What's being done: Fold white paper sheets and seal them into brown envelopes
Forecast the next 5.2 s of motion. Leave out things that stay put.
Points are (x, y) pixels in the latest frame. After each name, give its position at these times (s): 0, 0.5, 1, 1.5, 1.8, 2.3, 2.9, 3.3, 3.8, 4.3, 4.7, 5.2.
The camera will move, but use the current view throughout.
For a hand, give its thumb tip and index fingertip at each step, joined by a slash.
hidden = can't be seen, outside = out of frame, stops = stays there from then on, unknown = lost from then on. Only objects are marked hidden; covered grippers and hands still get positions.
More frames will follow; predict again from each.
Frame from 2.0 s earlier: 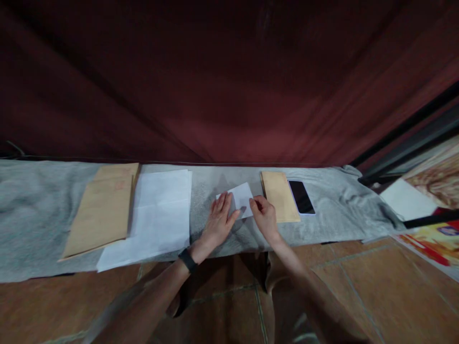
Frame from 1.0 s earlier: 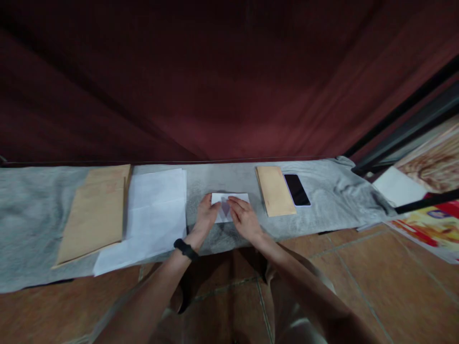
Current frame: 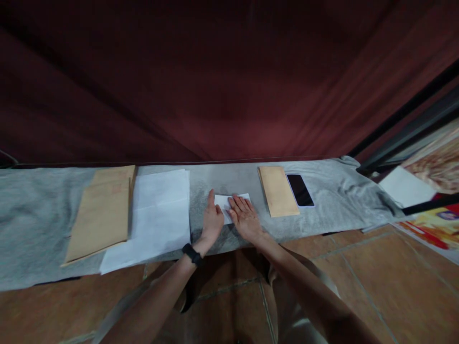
left hand: (217, 206)/(212, 190) (216, 210)/(221, 191) (236, 216)/(232, 201) (234, 223)/(231, 206) (229, 224)/(232, 211) (224, 224)/(232, 214) (231, 216)/(232, 201) (224, 216)/(226, 201) (222, 214)/(219, 199) (219, 213)/(213, 198) (232, 219)/(232, 202) (231, 219)/(231, 204)
right hand: (230, 211)/(229, 200) (231, 213)/(230, 200) (235, 214)/(232, 201) (237, 212)/(236, 199) (239, 211)/(241, 197) (240, 211)/(242, 198) (231, 207)/(231, 197) (222, 211)/(224, 198) (231, 211)/(234, 197) (239, 209)/(244, 195) (239, 210)/(244, 195) (232, 213)/(233, 200)

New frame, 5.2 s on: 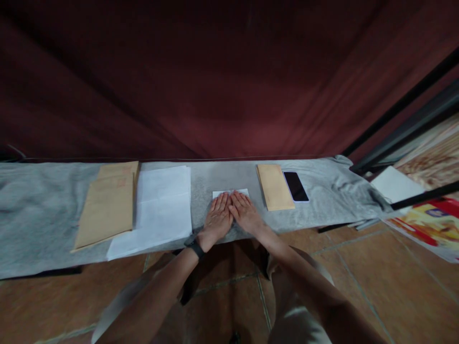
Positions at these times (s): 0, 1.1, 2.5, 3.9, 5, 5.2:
left hand: (230, 212)/(231, 198) (223, 206)/(218, 192) (233, 211)/(233, 195) (222, 205)/(219, 189) (215, 200)/(209, 186) (215, 198)/(207, 186)
right hand: (232, 207)/(232, 195) (238, 204)/(243, 191) (229, 207)/(230, 194) (240, 205)/(243, 191) (238, 210)/(240, 195) (237, 210)/(241, 195)

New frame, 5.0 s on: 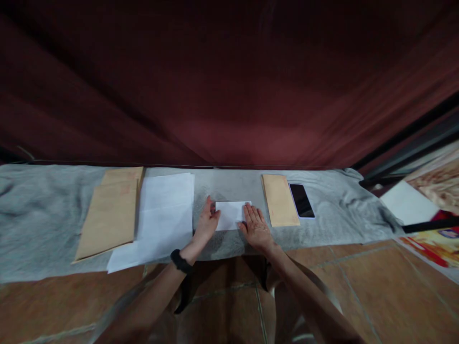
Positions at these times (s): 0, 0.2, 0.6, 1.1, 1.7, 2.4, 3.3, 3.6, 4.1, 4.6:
folded white paper: (232, 215) (233, 215) (236, 201) (247, 199) (236, 216) stops
left hand: (218, 212)/(212, 197) (219, 210)/(211, 197) (222, 199)/(218, 190) (236, 209)/(231, 199) (222, 219)/(214, 196) (240, 227)/(241, 212) (237, 227)/(237, 211) (239, 227)/(237, 211) (239, 227)/(236, 211) (226, 221)/(220, 205)
right hand: (241, 224)/(244, 208) (240, 224)/(244, 208) (240, 214)/(238, 201) (257, 204)/(251, 200) (252, 212)/(252, 202) (253, 212)/(251, 202) (237, 221)/(236, 208) unknown

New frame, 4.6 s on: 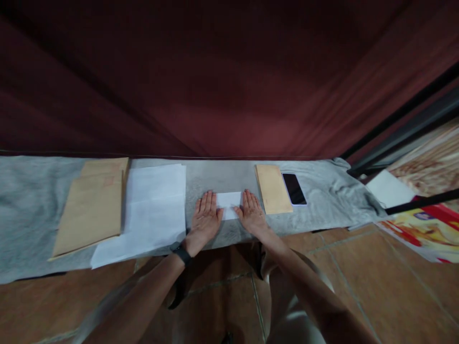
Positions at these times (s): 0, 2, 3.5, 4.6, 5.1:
left hand: (219, 210)/(213, 195) (213, 201)/(211, 186) (231, 211)/(227, 197) (219, 221)/(226, 211) (217, 209)/(219, 198)
right hand: (235, 208)/(244, 194) (227, 210)/(221, 200) (228, 212)/(225, 198) (235, 209)/(238, 195) (224, 209)/(223, 197)

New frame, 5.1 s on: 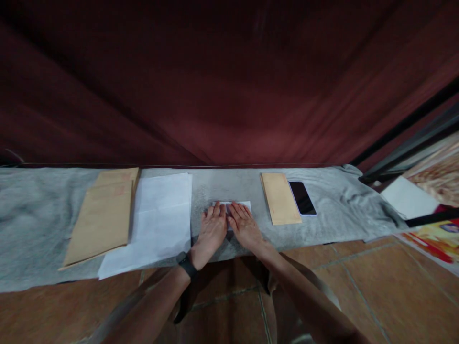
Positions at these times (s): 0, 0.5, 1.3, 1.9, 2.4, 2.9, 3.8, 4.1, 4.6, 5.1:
left hand: (222, 219)/(224, 207) (227, 217)/(228, 203) (229, 220)/(220, 203) (241, 225)/(238, 209) (234, 225)/(236, 208) (233, 223)/(233, 207) (237, 223)/(233, 208) (237, 223)/(232, 209) (228, 222)/(218, 206) (222, 220)/(215, 205)
right hand: (230, 219)/(229, 207) (234, 217)/(231, 205) (243, 217)/(246, 202) (244, 217)/(248, 202) (230, 222)/(230, 207) (231, 221)/(233, 206) (240, 220)/(243, 205) (240, 221)/(245, 205) (239, 220)/(247, 204) (240, 218)/(251, 204)

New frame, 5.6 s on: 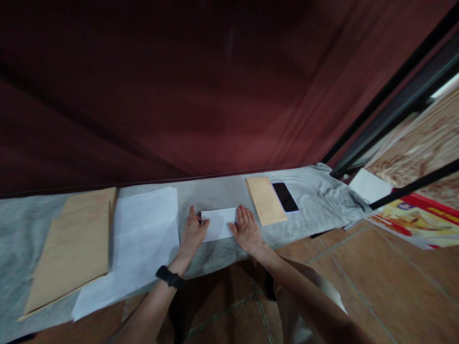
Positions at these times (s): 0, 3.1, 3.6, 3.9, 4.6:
left hand: (206, 220)/(194, 208) (208, 230)/(203, 213) (230, 231)/(224, 215) (224, 232)/(219, 217) (222, 232)/(213, 217)
right hand: (230, 225)/(238, 210) (220, 231)/(219, 216) (227, 232)/(221, 216) (229, 228)/(226, 214) (231, 227)/(237, 211)

